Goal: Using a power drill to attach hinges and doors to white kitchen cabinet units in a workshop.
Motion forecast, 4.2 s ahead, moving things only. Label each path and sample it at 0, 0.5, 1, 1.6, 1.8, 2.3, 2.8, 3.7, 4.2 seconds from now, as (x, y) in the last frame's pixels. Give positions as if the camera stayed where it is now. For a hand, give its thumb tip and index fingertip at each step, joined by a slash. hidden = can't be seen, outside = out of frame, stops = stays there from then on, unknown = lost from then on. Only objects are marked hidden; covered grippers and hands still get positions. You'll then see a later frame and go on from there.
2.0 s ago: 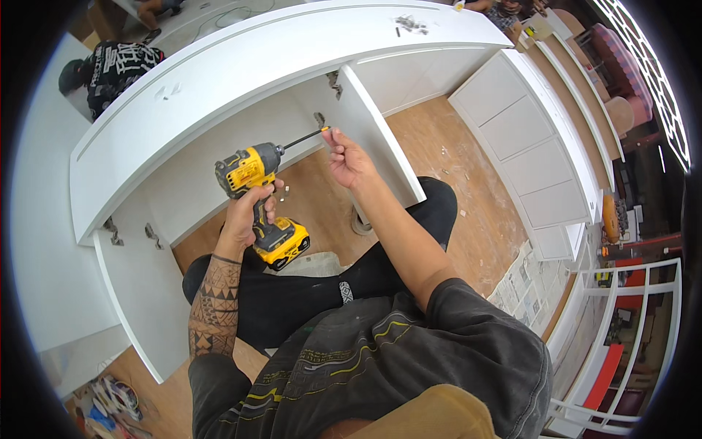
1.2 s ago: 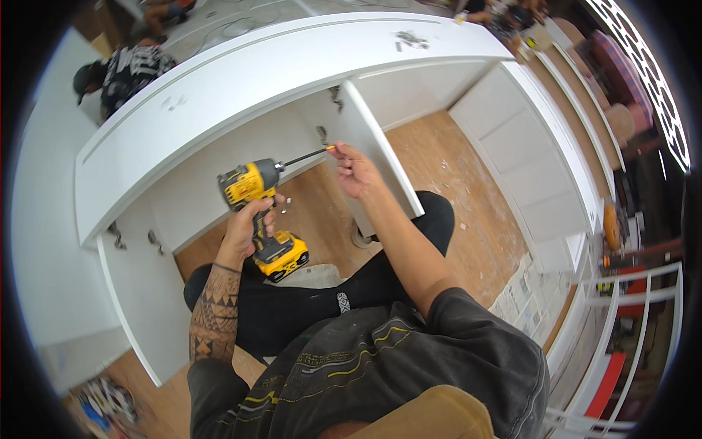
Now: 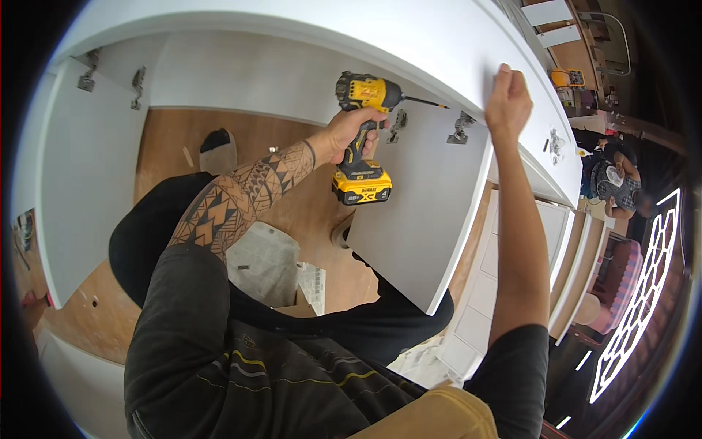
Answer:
yellow and black cordless drill: (362, 134) (374, 137) (375, 136) (372, 134) (372, 134) (367, 140) (370, 131) (376, 131) (378, 132)
left hand: (384, 115)/(386, 126) (399, 121)/(400, 128) (403, 123)/(402, 130) (400, 122)/(394, 132) (400, 122)/(395, 132) (384, 118)/(391, 131) (392, 120)/(387, 131) (398, 124)/(398, 129) (400, 127)/(401, 130)
right hand: (504, 65)/(500, 82) (531, 84)/(528, 97) (526, 83)/(525, 98) (522, 79)/(522, 99) (519, 76)/(519, 96) (499, 71)/(501, 83) (509, 92)/(506, 89) (456, 120)/(452, 123) (450, 119)/(448, 117)

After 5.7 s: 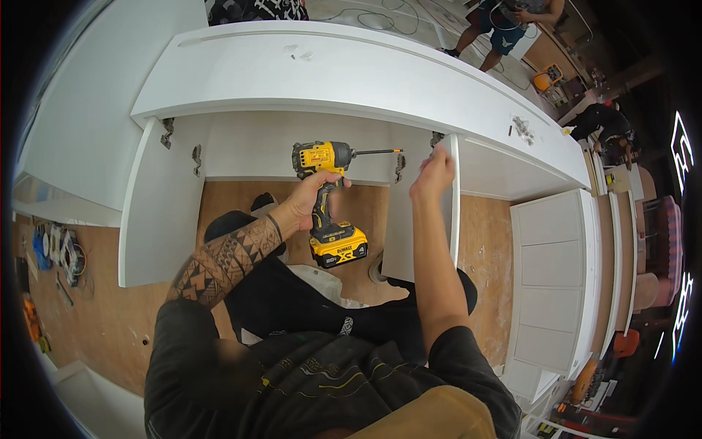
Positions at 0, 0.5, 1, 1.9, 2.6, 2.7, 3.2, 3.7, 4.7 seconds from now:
yellow and black cordless drill: (325, 198) (340, 189) (349, 192) (353, 193) (351, 191) (351, 191) (347, 201) (339, 185) (343, 185)
left hand: (337, 176)/(347, 185) (351, 167)/(357, 177) (363, 176)/(368, 179) (367, 178)/(371, 182) (367, 176)/(366, 186) (367, 176)/(366, 186) (357, 180)/(359, 191) (355, 174)/(355, 181) (358, 173)/(361, 178)
right hand: (437, 145)/(434, 148) (383, 104)/(395, 113) (390, 104)/(401, 115) (380, 107)/(393, 119) (369, 110)/(385, 124) (368, 110)/(384, 123) (371, 112)/(381, 118) (417, 139)/(417, 135) (421, 150)/(413, 150)

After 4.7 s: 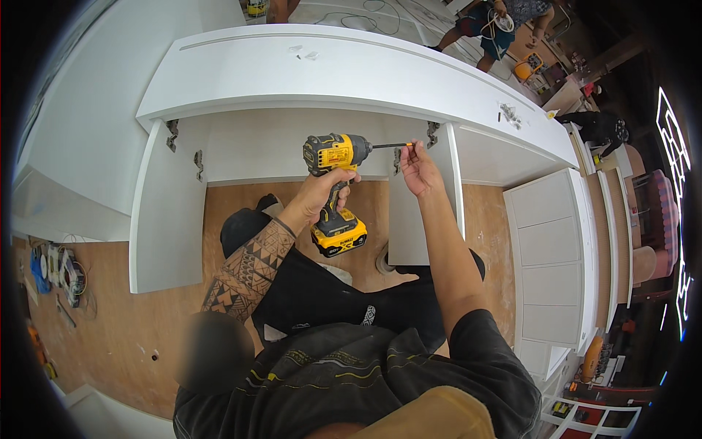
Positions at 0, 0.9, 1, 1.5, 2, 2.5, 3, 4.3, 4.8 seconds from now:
yellow and black cordless drill: (335, 189) (354, 179) (357, 177) (381, 163) (382, 165) (382, 161) (383, 161) (221, 43) (222, 35)
left hand: (353, 173)/(356, 178) (359, 155)/(368, 165) (362, 153)/(370, 162) (390, 142)/(395, 152) (393, 143)/(396, 152) (393, 142)/(393, 151) (394, 141)/(393, 151) (236, 16)/(233, 17) (235, 6)/(232, 18)
right hand: (420, 140)/(412, 141) (428, 110)/(447, 93) (428, 108)/(444, 88) (429, 119)/(437, 101) (428, 120)/(437, 101) (428, 121)/(438, 102) (428, 122)/(438, 103) (623, 318)/(622, 306) unknown

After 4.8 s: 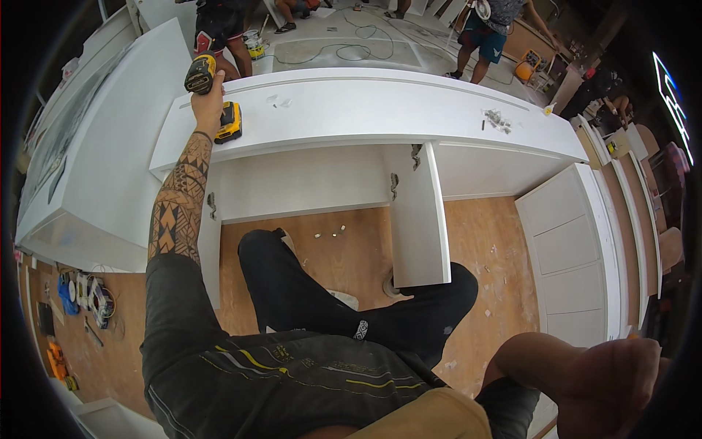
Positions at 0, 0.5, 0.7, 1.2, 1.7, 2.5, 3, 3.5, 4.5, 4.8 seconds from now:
yellow and black cordless drill: (214, 99) (214, 101) (214, 101) (214, 101) (214, 101) (214, 101) (214, 101) (214, 101) (216, 106) (221, 118)
white cabinet door: (419, 217) (419, 217) (419, 217) (384, 218) (361, 188) (365, 185) (394, 214) (420, 223) stops
white cabinet door: (209, 241) (192, 249) (184, 249) (200, 247) (227, 215) (230, 203) (209, 236) (195, 247) (206, 237) (206, 237)
left hand: (221, 72)/(222, 81) (171, 196)/(139, 189) (163, 263)/(135, 255) (187, 272)/(179, 270) (255, 215)/(247, 218) (260, 200)/(252, 181) (216, 253)/(207, 242) (170, 276)/(155, 253) (230, 97)/(216, 92) (223, 95)/(223, 99)

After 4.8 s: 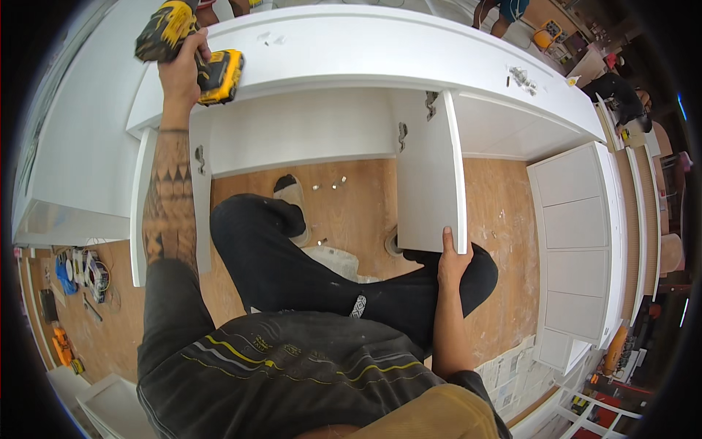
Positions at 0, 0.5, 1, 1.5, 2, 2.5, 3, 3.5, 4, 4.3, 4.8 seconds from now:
yellow and black cordless drill: (195, 57) (340, 152) (359, 136) (361, 137) (362, 135) (362, 134) (359, 131) stops
white cabinet door: (431, 178) (430, 180) (434, 191) stops
left hand: (201, 33)/(201, 37) (358, 140)/(362, 141) (365, 110)/(373, 114) (371, 115)/(379, 117) (370, 110)/(379, 112) (371, 110)/(380, 112) (371, 108)/(373, 112) (369, 107)/(369, 111) (369, 109)/(371, 113) (370, 107)/(378, 113) (370, 102)/(372, 112)
right hand: (448, 228)/(453, 225) (452, 228)/(453, 227) (457, 243)/(460, 244) (458, 241)/(463, 241) (456, 243)/(459, 243) (456, 242)/(459, 242) (456, 246)/(459, 246) (454, 249)/(459, 248) stops

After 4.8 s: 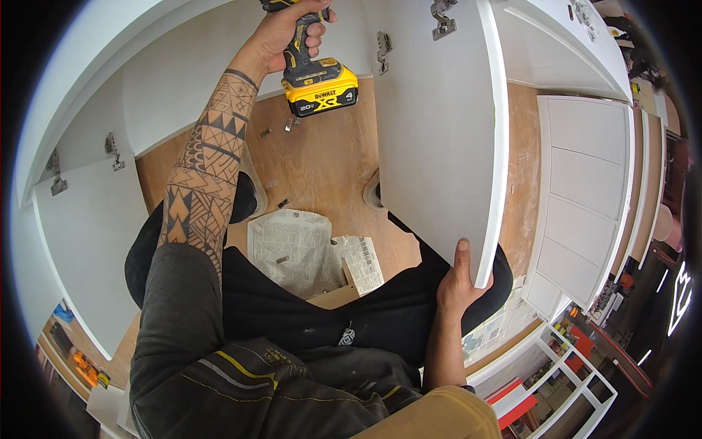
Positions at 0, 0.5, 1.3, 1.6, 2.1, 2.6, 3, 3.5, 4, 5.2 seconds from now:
left hand: (329, 3)/(334, 18) (329, 3)/(330, 20) (324, 3)/(336, 20) (320, 0)/(335, 18) outside/(340, 15) (319, 6)/(336, 4) (320, 11)/(331, 13) (323, 9)/(332, 18) (322, 5)/(325, 20) (327, 4)/(332, 19)

